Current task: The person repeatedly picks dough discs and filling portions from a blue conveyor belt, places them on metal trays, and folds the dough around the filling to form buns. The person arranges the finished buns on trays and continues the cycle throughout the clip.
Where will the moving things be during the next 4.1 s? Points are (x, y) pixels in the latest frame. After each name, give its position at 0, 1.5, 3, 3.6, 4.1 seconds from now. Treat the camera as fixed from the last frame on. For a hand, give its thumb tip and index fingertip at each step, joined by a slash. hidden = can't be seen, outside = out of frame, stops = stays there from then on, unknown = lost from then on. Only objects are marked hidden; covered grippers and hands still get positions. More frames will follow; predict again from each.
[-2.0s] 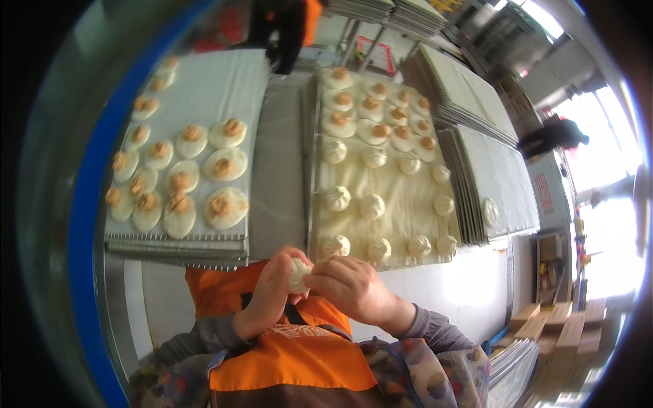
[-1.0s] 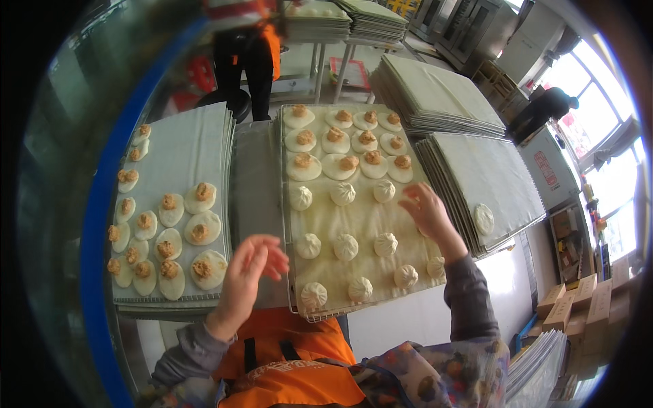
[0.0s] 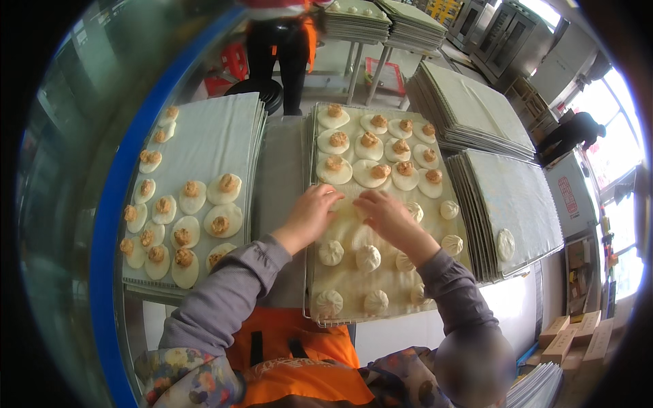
dough disc with filling: (334, 168) (334, 171) (301, 309) (303, 309) (308, 315)
pleated white bun: (449, 209) (457, 204) (422, 228) stops
left hand: (333, 214)/(341, 195) (340, 171)/(326, 160) (310, 308)/(311, 296) (308, 312)/(309, 286) (306, 318)/(310, 306)
right hand: (366, 223)/(356, 204) (453, 205)/(454, 192) (325, 306)/(317, 296) (319, 311)/(311, 298) (315, 318)/(303, 311)

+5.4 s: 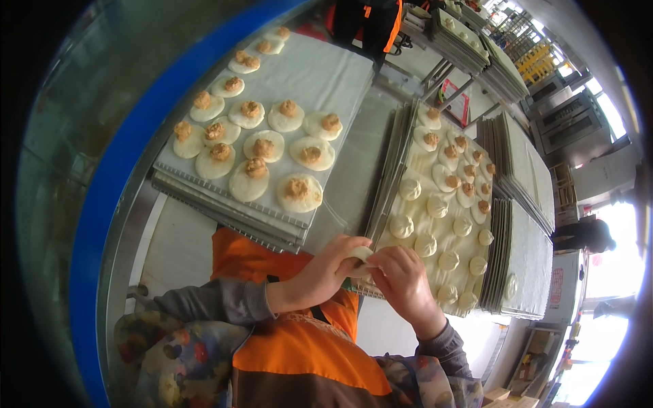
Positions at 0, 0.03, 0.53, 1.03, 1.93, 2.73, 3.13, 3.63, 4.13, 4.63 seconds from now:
dough disc with filling: (361, 258) (360, 259) (369, 261) (362, 265) (363, 267) (352, 267) (354, 261) (363, 245) (430, 159) (422, 158)
left hand: (356, 261)/(374, 240) (357, 262)/(375, 240) (353, 231)/(379, 247) (360, 233)/(374, 251) (355, 240)/(373, 260) (350, 234)/(365, 265) (345, 231)/(363, 258) (349, 215)/(371, 235) (392, 131)/(392, 134) (426, 143)/(413, 133)
right hand: (373, 275)/(375, 264) (373, 275)/(374, 265) (382, 264)/(390, 254) (376, 270)/(375, 258) (374, 274)/(375, 265) (370, 278)/(366, 270) (364, 277)/(366, 268) (366, 268)/(367, 253) (421, 165)/(429, 145) (435, 149)/(437, 146)

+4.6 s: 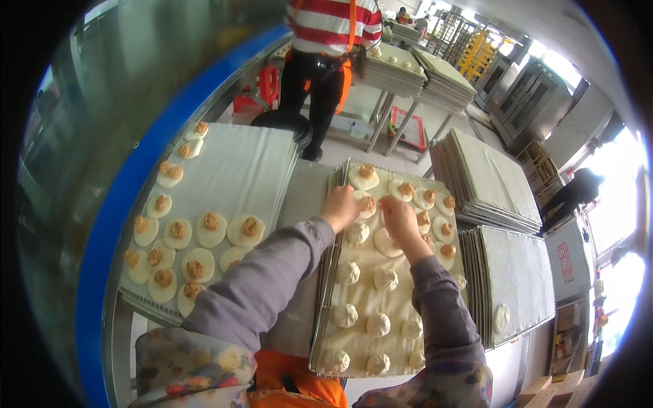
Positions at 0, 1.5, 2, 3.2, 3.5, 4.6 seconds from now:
dough disc with filling: (364, 205) (290, 372) (284, 382) (280, 379) (281, 382) (283, 373)
left hand: (367, 205)/(353, 196) (292, 389)/(292, 361) (289, 390)/(289, 376) (286, 382)/(292, 374) (286, 384)/(290, 380) (290, 376)/(298, 368)
right hand: (379, 208)/(381, 203) (308, 363)/(306, 358) (296, 386)/(296, 375) (292, 385)/(287, 377) (291, 390)/(281, 384) (285, 379)/(276, 373)

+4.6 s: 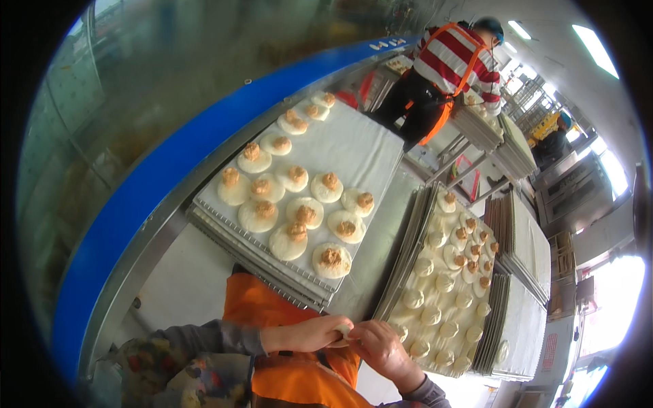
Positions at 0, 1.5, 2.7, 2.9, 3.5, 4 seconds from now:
dough disc with filling: (341, 336) (350, 325) (345, 313) (348, 310) (436, 241) (449, 232)
left hand: (347, 340)/(355, 334) (352, 304)/(362, 314) (339, 290)/(353, 306) (335, 293)/(353, 301) (374, 257)/(393, 265) (247, 148)/(260, 153)
right hand: (351, 339)/(351, 330) (363, 326)/(365, 321) (356, 323)/(360, 313) (357, 318)/(361, 310) (428, 256)/(437, 232) (451, 223)/(459, 205)

